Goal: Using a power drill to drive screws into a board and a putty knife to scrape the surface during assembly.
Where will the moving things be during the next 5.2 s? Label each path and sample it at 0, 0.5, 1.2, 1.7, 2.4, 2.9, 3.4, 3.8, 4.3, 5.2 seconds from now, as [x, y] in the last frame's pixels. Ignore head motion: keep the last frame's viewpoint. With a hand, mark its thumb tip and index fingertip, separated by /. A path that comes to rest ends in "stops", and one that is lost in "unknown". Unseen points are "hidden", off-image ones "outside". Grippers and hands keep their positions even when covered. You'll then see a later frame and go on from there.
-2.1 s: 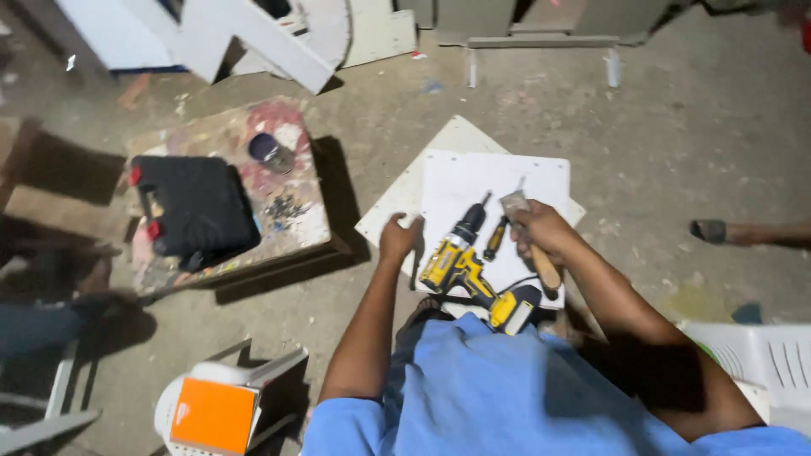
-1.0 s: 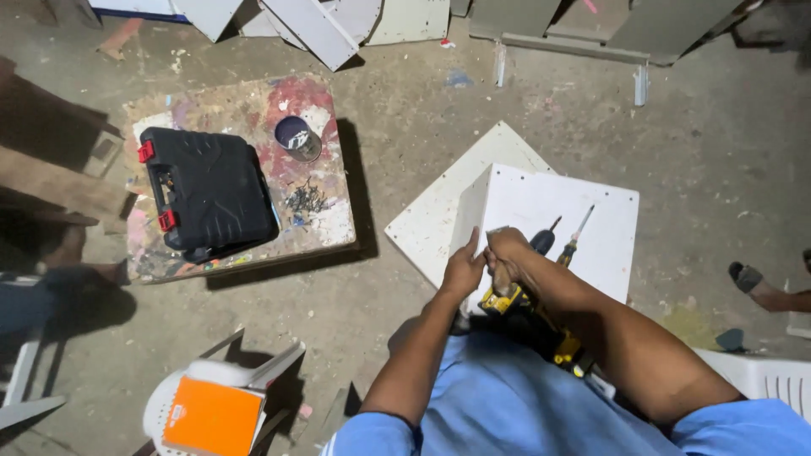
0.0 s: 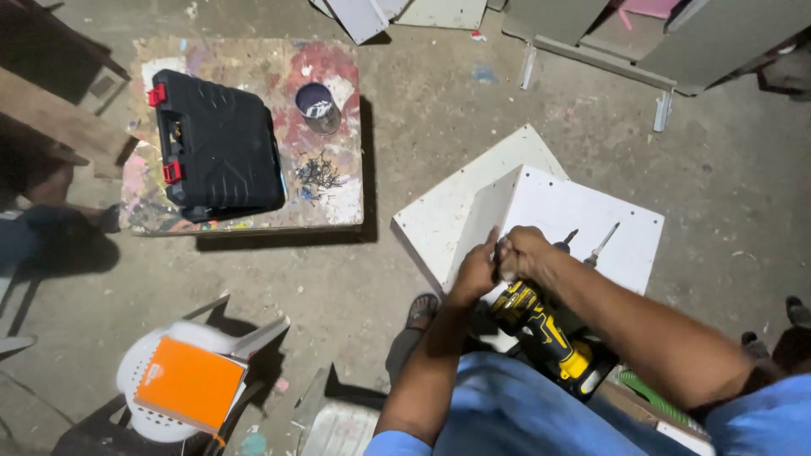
yellow and black cordless drill: [542, 327] [552, 322] [586, 305] [584, 324] [583, 307] [634, 342] [598, 323] [599, 312] [587, 306] [574, 306]
putty knife with wooden handle: [507, 262] [655, 331] [647, 355] [567, 295] [647, 366] [719, 407] [667, 370] [680, 373] [674, 374] [625, 415]
left hand: [504, 251]/[498, 225] [545, 319]/[499, 293] [576, 305]/[532, 302] [505, 279]/[485, 265] [584, 317]/[537, 293] [628, 341]/[587, 306] [611, 317]/[565, 289] [571, 299]/[554, 279] [482, 279]/[505, 232] [463, 302]/[465, 302]
right hand: [507, 235]/[502, 242] [623, 287]/[620, 296] [627, 318]/[640, 325] [554, 269]/[551, 257] [636, 323]/[646, 317] [675, 384]/[695, 385] [631, 355]/[652, 366] [656, 351]/[660, 353] [666, 350]/[667, 361] [644, 370]/[623, 366]

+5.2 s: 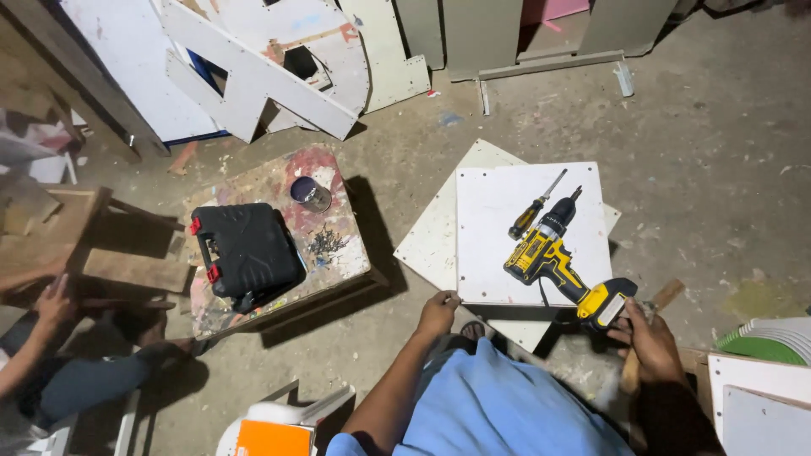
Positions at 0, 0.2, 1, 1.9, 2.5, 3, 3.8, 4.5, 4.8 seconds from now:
putty knife with wooden handle: [636, 350] [649, 360] [622, 381] [524, 281] [502, 232] [502, 225] [503, 230] [514, 217] [501, 229]
left hand: [456, 298]/[460, 299] [452, 301]/[459, 301] [464, 231]/[452, 252] [461, 251]/[455, 248] [458, 242]/[460, 247] [455, 239]/[463, 248] [462, 240]/[457, 230] stops
right hand: [629, 298]/[620, 305] [642, 315]/[634, 325] [622, 374]/[617, 374] [497, 275]/[508, 284] [468, 227]/[475, 224] [471, 221]/[476, 216] [472, 223]/[476, 216] [474, 221]/[476, 212] [476, 219]/[475, 220]

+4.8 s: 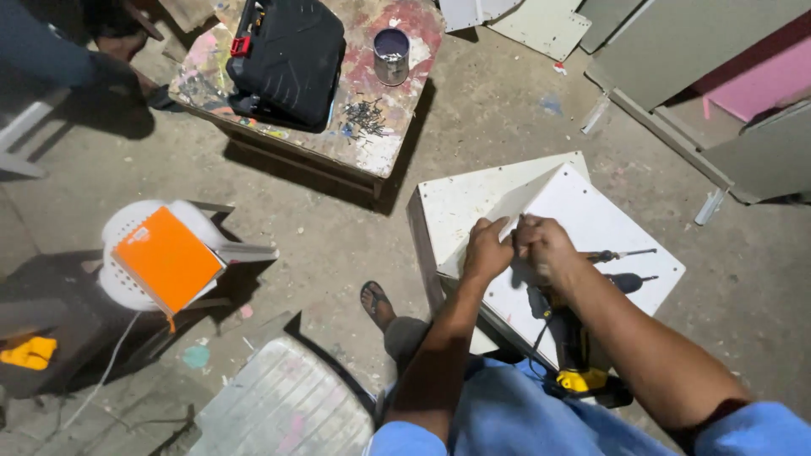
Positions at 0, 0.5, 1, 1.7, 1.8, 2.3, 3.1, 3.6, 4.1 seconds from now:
putty knife with wooden handle: [535, 260] [579, 277] [572, 237] [573, 239] [573, 238] [545, 256] [548, 220] [546, 257] [656, 332]
left hand: [508, 242]/[503, 231] [521, 241]/[501, 241] [527, 260]/[494, 253] [522, 255]/[496, 251] [520, 255]/[496, 251] [520, 255]/[496, 248] [520, 255]/[498, 250] [524, 252]/[499, 248] [461, 211]/[477, 225]
right hand: [522, 231]/[521, 232] [561, 237]/[552, 236] [569, 248]/[543, 240] [549, 250]/[535, 234] [545, 249]/[534, 232] [528, 229]/[528, 239] [543, 226]/[540, 225] [535, 215]/[539, 224] [662, 307]/[646, 296]

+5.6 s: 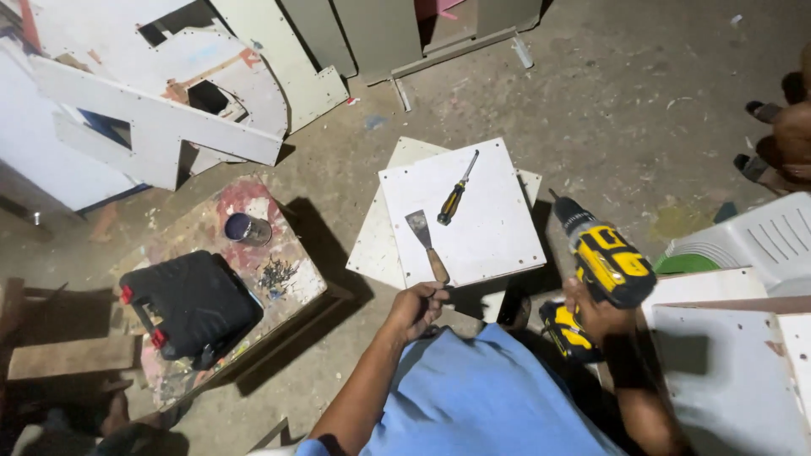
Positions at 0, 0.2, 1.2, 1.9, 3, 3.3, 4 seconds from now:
yellow and black cordless drill: [598, 276] [601, 299] [588, 285] [572, 256] [584, 196] [581, 195] [587, 178]
left hand: [431, 290]/[440, 287] [482, 263]/[491, 271] [524, 214]/[533, 217] [519, 209]/[528, 205] [516, 226]/[489, 192] [522, 228]/[492, 195] [528, 228]/[498, 193]
right hand: [560, 284]/[573, 269] [581, 310]/[590, 275] [647, 316]/[650, 289] [656, 311]/[658, 288] [563, 213]/[579, 208] [559, 205]/[577, 203] [582, 193]/[552, 171]

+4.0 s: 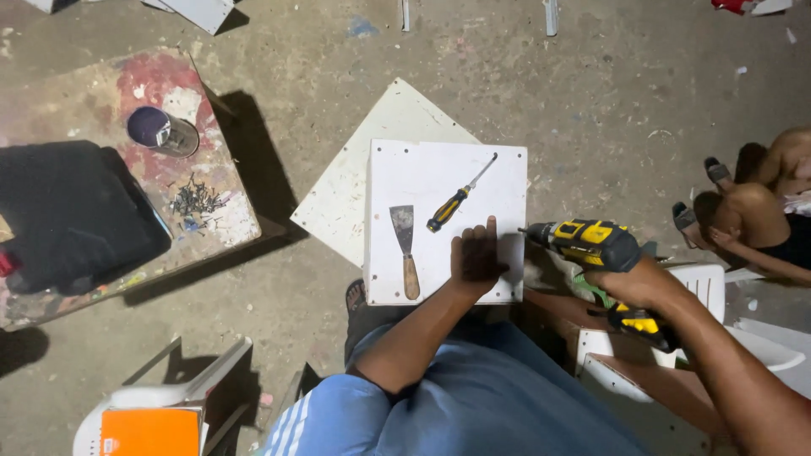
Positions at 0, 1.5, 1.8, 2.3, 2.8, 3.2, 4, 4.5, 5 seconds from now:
yellow and black cordless drill: [602, 262] [629, 261] [689, 318] [639, 342] [600, 321] [538, 325] [501, 302] [494, 305] [486, 295]
putty knife with wooden handle: [407, 251] [407, 251] [407, 251] [402, 243] [465, 256] [468, 265] stops
left hand: [508, 266]/[491, 219] [508, 266]/[497, 215] [507, 267]/[514, 228] [430, 264]/[406, 247] [462, 278]/[455, 259] [415, 273]/[419, 256] [397, 266]/[399, 247] [391, 253]/[390, 244] [391, 245]/[392, 231]
right hand: [590, 276]/[566, 233] [616, 278]/[614, 260] [659, 319]/[665, 331] [614, 332]/[618, 321] [548, 320]/[558, 300] [502, 336]/[511, 311] [490, 335]/[488, 314] [484, 332]/[480, 306] [486, 328]/[483, 288]

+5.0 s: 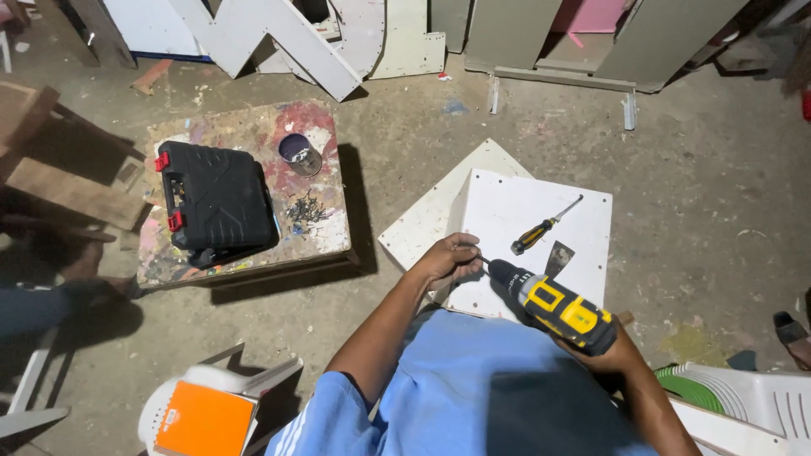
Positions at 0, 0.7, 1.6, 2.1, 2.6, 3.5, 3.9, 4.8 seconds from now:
yellow and black cordless drill: [561, 313] [515, 296] [525, 218] [523, 215] [513, 215] [707, 326] [690, 402] [681, 274]
screwdriver with black and yellow handle: [547, 224] [547, 224] [547, 224] [547, 224] [547, 224] [547, 224] [547, 224] [514, 255]
left hand: [476, 251]/[477, 242] [470, 249]/[463, 244] [483, 272]/[454, 246] [483, 271]/[453, 245] [483, 270]/[453, 243] [468, 223]/[455, 240] [508, 217]/[501, 198] [493, 296]/[483, 268]
right hand: [559, 345]/[558, 306] [520, 336]/[513, 271] [509, 234]/[525, 229] [512, 229]/[529, 224] [506, 227]/[525, 226] [680, 322]/[685, 329] [661, 387]/[666, 349] [681, 273]/[658, 265]

